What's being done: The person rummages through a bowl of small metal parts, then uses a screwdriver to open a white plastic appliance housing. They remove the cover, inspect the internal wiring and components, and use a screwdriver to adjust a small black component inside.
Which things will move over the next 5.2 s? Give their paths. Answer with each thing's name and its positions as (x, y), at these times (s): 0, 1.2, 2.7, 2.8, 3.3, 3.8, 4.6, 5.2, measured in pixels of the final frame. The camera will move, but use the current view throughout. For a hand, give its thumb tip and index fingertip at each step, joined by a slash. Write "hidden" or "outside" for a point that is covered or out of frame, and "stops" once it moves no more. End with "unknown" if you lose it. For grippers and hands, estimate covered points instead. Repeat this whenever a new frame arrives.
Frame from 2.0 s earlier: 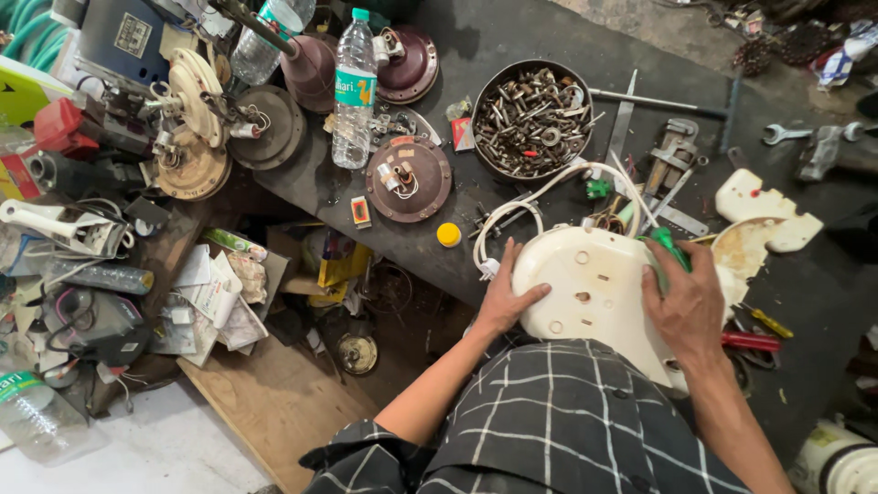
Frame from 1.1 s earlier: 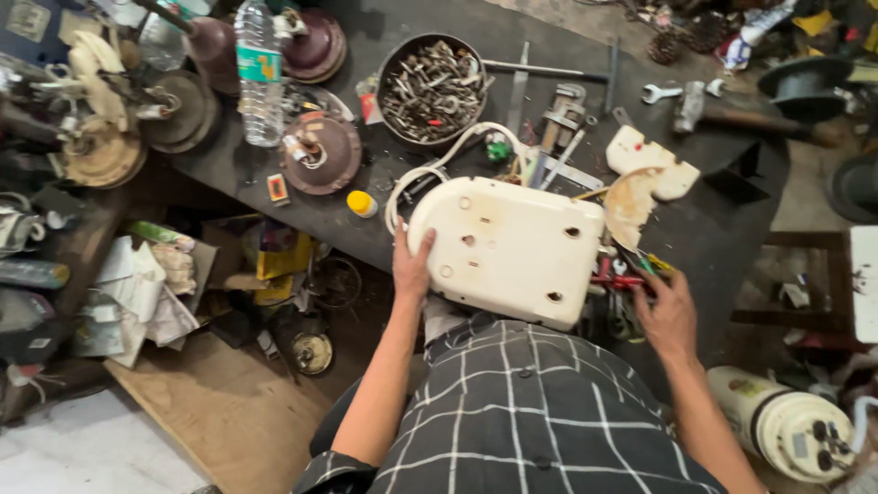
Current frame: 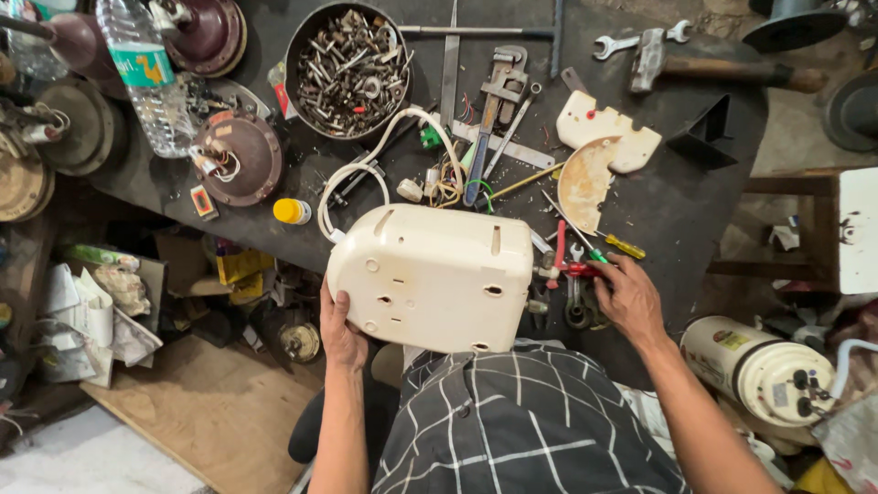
white plastic water heater housing: (431, 279) (441, 258) (445, 278) (452, 277) (455, 274) (422, 304) (384, 312) (367, 332)
green-handled screwdriver: (593, 251) (600, 256) (575, 233) (584, 229) (632, 209) stops
left hand: (342, 291)/(338, 266) (347, 248)/(339, 228) (358, 283)/(371, 264) (363, 286)/(383, 271) (366, 293)/(388, 281) (409, 322)/(339, 265) (346, 353)/(293, 279) (333, 374)/(275, 308)
right hand: (596, 280)/(592, 262) (588, 288)/(588, 261) (578, 253)/(557, 251) (588, 246)/(563, 248) (540, 250)/(539, 222) (477, 289)/(462, 243) (471, 326)/(475, 260) (446, 189)/(452, 179)

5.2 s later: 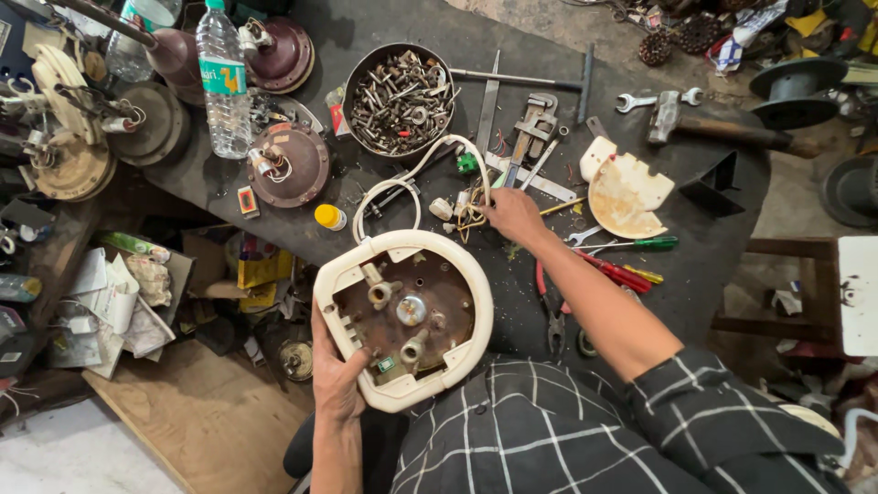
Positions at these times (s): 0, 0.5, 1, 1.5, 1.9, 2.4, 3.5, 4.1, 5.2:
white plastic water heater housing: (405, 318) (404, 316) (403, 314) (403, 312) (404, 304) (405, 304) (407, 304) (402, 291) (399, 291)
black thermostat with brass rod and wires: (528, 220) (528, 220) (528, 220) (508, 239) (509, 245) (509, 244) (223, 348) (41, 387) (207, 335)
white power cord with plug: (405, 181) (406, 185) (403, 186) (403, 186) (403, 186) (388, 200) (335, 233) (333, 221) (325, 224)
left hand: (371, 353)/(323, 287) (368, 349)/(328, 287) (367, 348)/(328, 287) (365, 347)/(327, 285) (366, 338)/(329, 278) (367, 340)/(323, 277) (365, 336)/(320, 276) (357, 325)/(318, 263) (357, 324)/(315, 265)
right hand: (480, 207)/(485, 199) (516, 183)/(512, 178) (526, 210)/(520, 195) (522, 247)/(514, 209) (500, 257)/(494, 206) (574, 204)/(551, 195) (450, 262)/(464, 196) (422, 248)/(388, 207) (411, 249)/(391, 216)

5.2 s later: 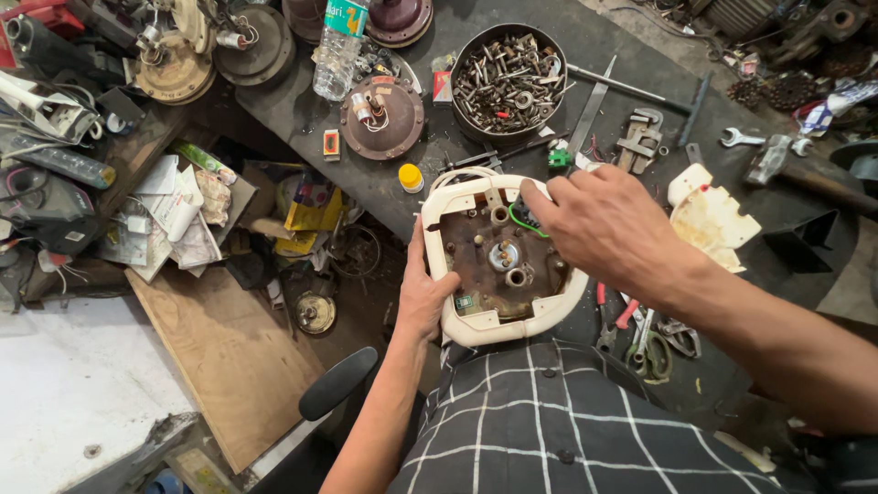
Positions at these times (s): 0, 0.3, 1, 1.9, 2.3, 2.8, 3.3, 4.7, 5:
black thermostat with brass rod and wires: (525, 214) (526, 212) (535, 217) (538, 225) (542, 221) (542, 232) (540, 237) (524, 231) (525, 232)
right hand: (552, 215)/(536, 179) (552, 229)/(519, 175) (526, 248)/(521, 188) (553, 247)/(510, 201) (543, 248)/(539, 198) (551, 256)/(534, 205) (543, 258)/(533, 211) (562, 282)/(538, 257) (562, 295)/(533, 265)

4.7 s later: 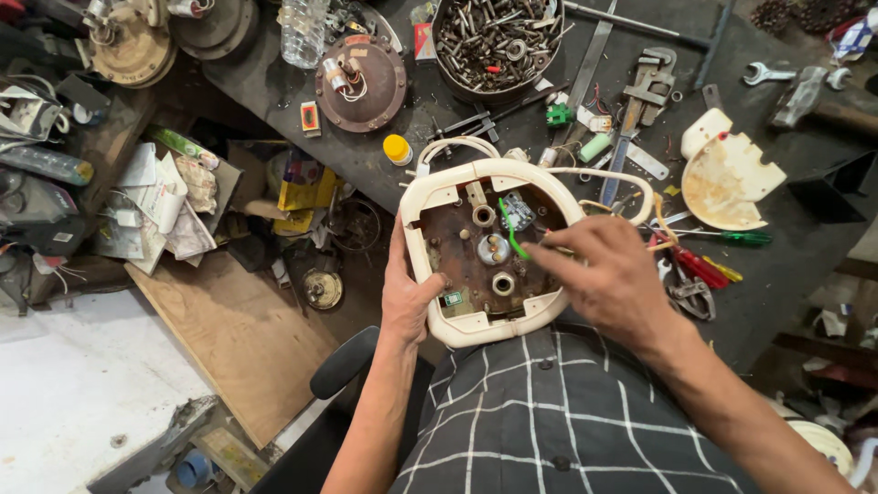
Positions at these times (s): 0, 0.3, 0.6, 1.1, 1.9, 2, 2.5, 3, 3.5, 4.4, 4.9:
right hand: (559, 267)/(531, 242) (560, 281)/(526, 250) (563, 278)/(528, 246) (562, 252)/(534, 228) (549, 257)/(526, 226) (554, 254)/(527, 226) (556, 213)/(552, 187) (576, 199)/(563, 184) (552, 222)/(553, 199) (682, 242)/(682, 222) (731, 285)/(738, 263)

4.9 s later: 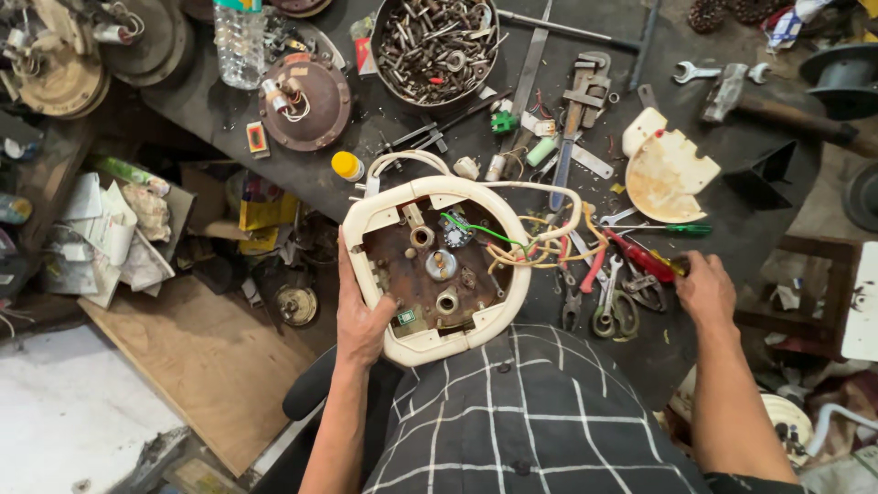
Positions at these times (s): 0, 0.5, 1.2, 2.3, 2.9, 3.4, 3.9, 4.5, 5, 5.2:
white plastic water heater housing: (435, 269) (446, 268) (443, 269) (448, 262) (473, 248) (504, 232) (532, 228) (564, 238) (587, 230) (587, 230)
black thermostat with brass rod and wires: (456, 229) (456, 229) (456, 229) (456, 232) (531, 189) (832, 163) (782, 100) (685, 60) (476, 138) (457, 149)
yellow-handled screwdriver: (668, 262) (668, 262) (669, 266) (484, 257) hidden hidden (759, 195) (644, 195) (509, 196) (499, 186)
left hand: (390, 297)/(344, 227) (391, 302)/(340, 232) (383, 307)/(335, 235) (386, 301)/(336, 230) (421, 277)/(368, 208) (516, 244)/(468, 160) (645, 235)/(664, 156) (666, 264)/(670, 200) (442, 122)/(461, 102) (426, 128)/(453, 121)
right hand: (677, 276)/(682, 254) (674, 276)/(679, 253) (672, 283)/(682, 257) (455, 266)/(466, 229) (505, 228)/(542, 193) (820, 177)/(842, 178) (794, 105)/(787, 111) (708, 62)/(696, 71) (460, 162)/(497, 123) (457, 163)/(469, 134)

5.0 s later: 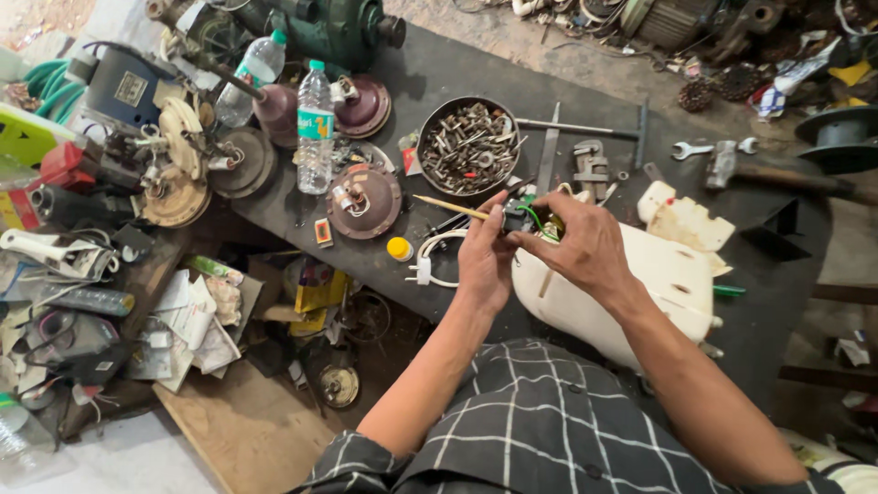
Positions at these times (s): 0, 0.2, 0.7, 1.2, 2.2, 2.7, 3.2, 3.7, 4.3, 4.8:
black thermostat with brass rod and wires: (516, 218) (500, 228) (491, 239) (481, 241) (473, 232) (478, 235) (482, 237) (479, 232) (479, 227) (474, 224)
yellow-handled screwdriver: (551, 261) (542, 253) (524, 211) (561, 238) (506, 238) (523, 234) (531, 235) (525, 234) stops
left hand: (491, 209)/(503, 193) (478, 214)/(497, 208) (479, 216)/(497, 231) (469, 216)/(485, 226) (464, 198)/(488, 200) (472, 201)/(495, 201) (475, 209)/(493, 207) (468, 203)/(491, 204) (466, 198)/(490, 198) (464, 197)/(478, 195)
right hand: (511, 237)/(536, 207) (509, 239)/(515, 217) (503, 211)/(508, 208) (574, 196)/(567, 191) (508, 251)/(499, 236) (531, 242)/(529, 237) (539, 240)/(542, 236) (532, 244)/(535, 236) (528, 241)/(536, 234) (522, 243)/(536, 231)

